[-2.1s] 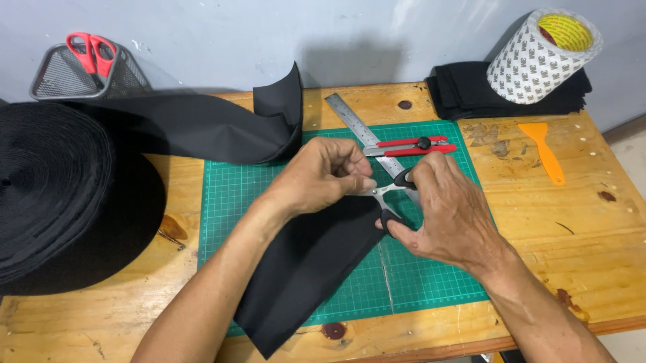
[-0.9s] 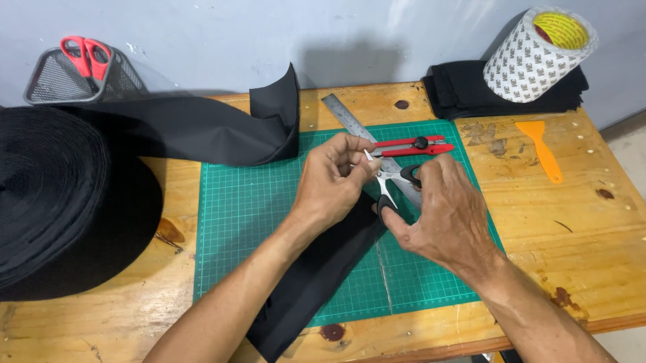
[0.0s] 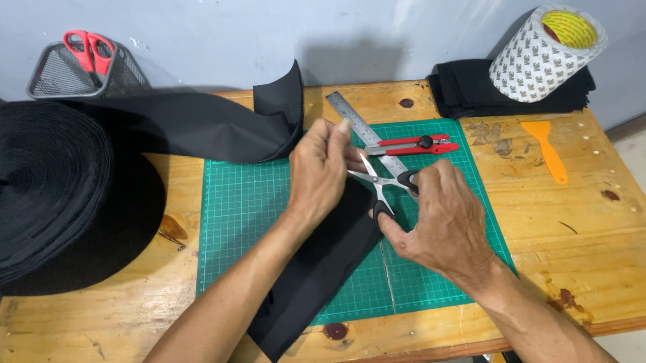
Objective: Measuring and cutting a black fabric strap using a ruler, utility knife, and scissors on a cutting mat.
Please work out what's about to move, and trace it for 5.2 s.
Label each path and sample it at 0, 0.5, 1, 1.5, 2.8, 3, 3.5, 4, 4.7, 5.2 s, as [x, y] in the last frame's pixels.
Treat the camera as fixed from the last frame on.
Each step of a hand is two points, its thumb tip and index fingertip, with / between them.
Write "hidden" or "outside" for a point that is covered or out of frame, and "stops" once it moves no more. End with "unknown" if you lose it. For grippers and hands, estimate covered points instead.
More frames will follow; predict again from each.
black-handled scissors: [383, 186] [403, 171] [390, 163] [403, 199] [402, 209] stops
left hand: [343, 122]/[355, 144] [412, 161]/[408, 168] [379, 150]/[380, 165] [398, 186]/[402, 199] [400, 199]/[405, 211] stops
right hand: [379, 212]/[417, 191] [390, 193]/[429, 167] [397, 189]/[411, 174] [420, 179]/[444, 138] [420, 190]/[431, 162] [427, 187]/[432, 166] [428, 184]/[429, 164] [415, 190]/[431, 163] [420, 193]/[427, 172] [423, 193]/[427, 175]

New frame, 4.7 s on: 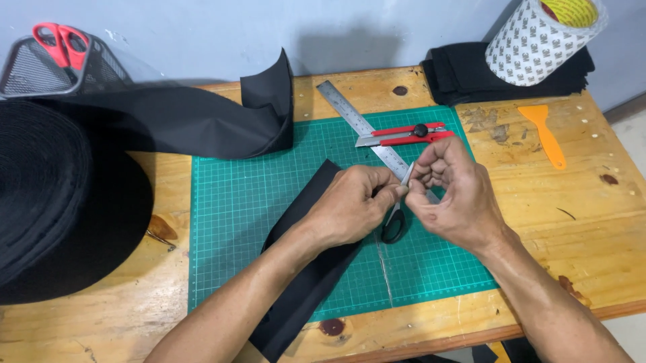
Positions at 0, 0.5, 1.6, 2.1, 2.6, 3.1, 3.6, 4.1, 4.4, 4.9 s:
black-handled scissors: [398, 204] [396, 204] [402, 197] [409, 199] [407, 198] [387, 154] [419, 173] [425, 171] [411, 177] [403, 178]
left hand: [396, 188]/[401, 202] [395, 188]/[401, 203] [394, 183]/[398, 199] [401, 184]/[407, 198] [399, 185]/[406, 197] [372, 136]/[381, 141] [403, 141]/[418, 143] [416, 158]/[393, 122] [400, 146]/[384, 112] [390, 140]/[391, 125]
right hand: [414, 184]/[422, 163] [418, 185]/[422, 166] [417, 166]/[428, 154] [444, 139]/[450, 138] [422, 149]/[436, 143] [423, 161]/[430, 149] [411, 203]/[401, 171] [491, 174]/[408, 214] [479, 171]/[401, 225] [465, 169]/[399, 232]

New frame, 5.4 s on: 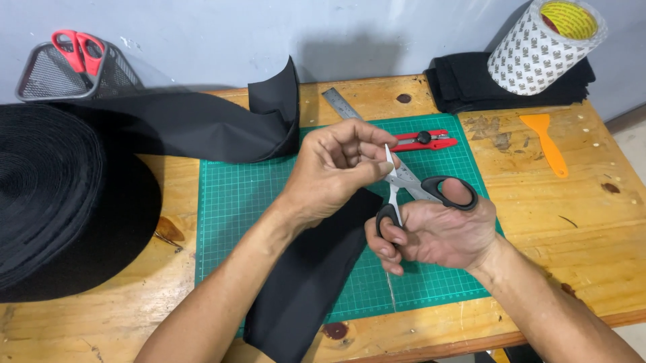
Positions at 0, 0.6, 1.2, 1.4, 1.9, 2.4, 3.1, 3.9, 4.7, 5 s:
black-handled scissors: [402, 186] [400, 185] [399, 186] [399, 185] [408, 180] [442, 163] [439, 155] [414, 180] [393, 175] [392, 176]
left hand: [392, 165]/[395, 138] [385, 163]/[391, 141] [383, 161]/[392, 139] [387, 163]/[393, 138] [382, 150]/[380, 108] [394, 169]/[376, 153] [364, 123]/[359, 158] [393, 146]/[389, 135] [378, 140]/[376, 126] [374, 162]/[374, 132]
right hand: [459, 179]/[396, 238] [459, 181]/[397, 238] [455, 183]/[395, 237] [455, 183]/[395, 237] [470, 183]/[398, 231] [410, 182]/[442, 150] [478, 164]/[430, 213] [456, 177]/[420, 237] [395, 200]/[431, 170] [395, 205]/[427, 169]

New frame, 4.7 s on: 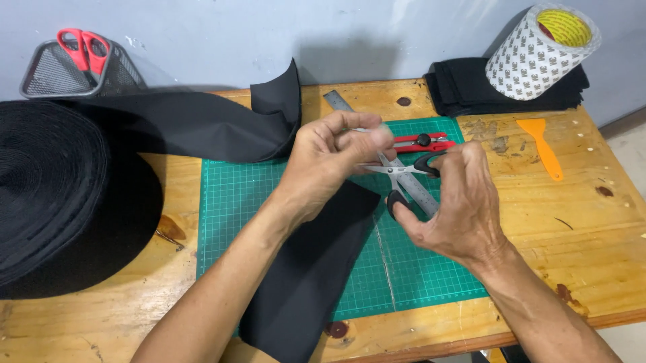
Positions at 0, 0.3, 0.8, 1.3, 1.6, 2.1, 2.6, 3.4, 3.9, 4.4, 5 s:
left hand: [384, 139]/[381, 125] [378, 161]/[377, 132] [373, 165]/[379, 141] [364, 167]/[378, 147] [364, 169]/[375, 148] [356, 166]/[377, 150] [369, 171]/[378, 149] [368, 172]/[379, 149] [363, 170]/[377, 150] stops
right hand: [397, 199]/[433, 169] [397, 204]/[429, 169] [396, 203]/[428, 174] [395, 207]/[427, 175] [395, 207]/[427, 177] stops

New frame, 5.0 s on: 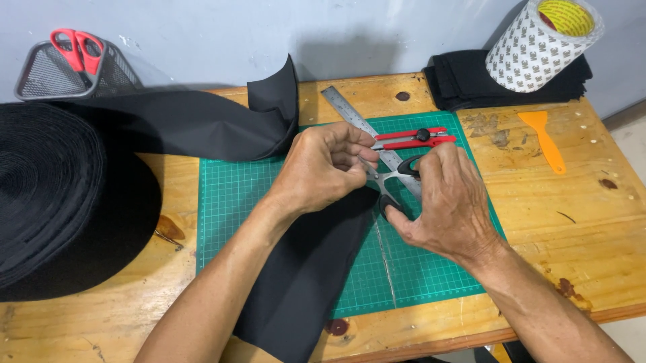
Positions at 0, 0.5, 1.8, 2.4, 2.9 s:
black-handled scissors: [386, 180] [384, 179] [382, 182] [382, 180] [437, 159]
left hand: [358, 167]/[374, 149] [344, 160]/[369, 138] [354, 169]/[365, 148] [344, 150]/[357, 129] [390, 164]/[370, 153]
right hand: [391, 204]/[420, 174] [392, 203]/[421, 173] [391, 208]/[420, 178] [388, 206]/[419, 176] [406, 179]/[447, 161]

